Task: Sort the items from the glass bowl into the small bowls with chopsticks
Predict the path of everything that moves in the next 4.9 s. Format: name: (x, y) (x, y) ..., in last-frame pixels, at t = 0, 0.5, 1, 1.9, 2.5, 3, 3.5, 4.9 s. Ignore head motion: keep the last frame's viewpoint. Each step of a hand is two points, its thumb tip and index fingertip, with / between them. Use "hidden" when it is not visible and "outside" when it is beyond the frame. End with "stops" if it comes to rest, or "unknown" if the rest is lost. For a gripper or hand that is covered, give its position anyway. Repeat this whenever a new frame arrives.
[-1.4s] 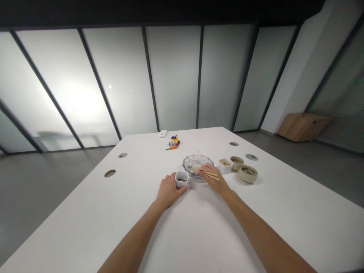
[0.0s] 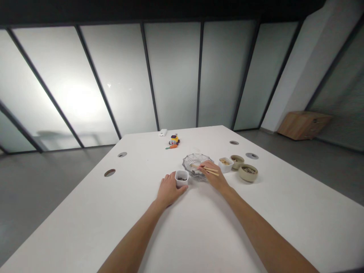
pair of wooden chopsticks: (206, 169) (210, 165) (214, 167) (218, 167) (216, 167) (215, 169) (216, 167) (219, 165)
right hand: (199, 167)/(199, 172) (203, 162)/(203, 165) (206, 163)/(206, 167) (210, 162)/(213, 170) (208, 164)/(207, 169) (206, 166)/(206, 170) (207, 164)/(207, 170) (210, 161)/(209, 164)

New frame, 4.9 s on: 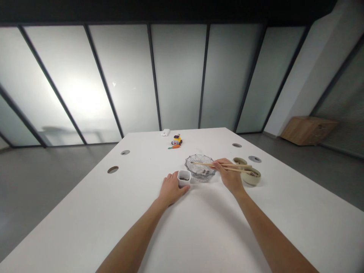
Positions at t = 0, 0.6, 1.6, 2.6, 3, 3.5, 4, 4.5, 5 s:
right hand: (213, 162)/(211, 165) (209, 166)/(208, 171) (212, 162)/(210, 168) (210, 166)/(209, 172) (209, 167)/(210, 175) (209, 168)/(208, 173) (212, 163)/(209, 168) (213, 165)/(212, 171) (214, 164)/(213, 170)

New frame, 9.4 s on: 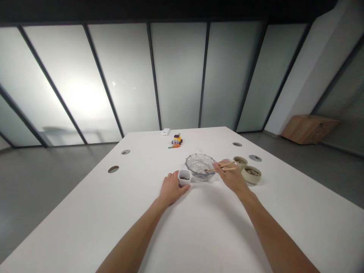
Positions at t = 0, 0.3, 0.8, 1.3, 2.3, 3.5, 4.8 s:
pair of wooden chopsticks: (221, 168) (221, 167) (222, 167) (220, 168) (211, 172) (222, 166) (223, 167)
right hand: (214, 163)/(214, 170) (214, 163)/(214, 169) (215, 163)/(215, 169) (214, 161)/(210, 167) (203, 169)/(203, 173) (215, 164)/(215, 168) (215, 164)/(214, 168)

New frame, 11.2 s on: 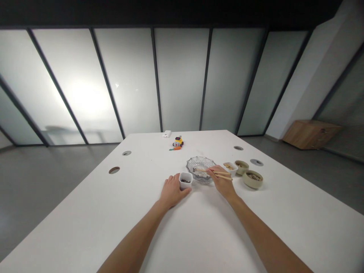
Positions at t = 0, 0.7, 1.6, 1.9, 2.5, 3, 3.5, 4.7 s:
pair of wooden chopsticks: (215, 174) (219, 171) (210, 173) (208, 174) (208, 175) (215, 170) (213, 175) (215, 174)

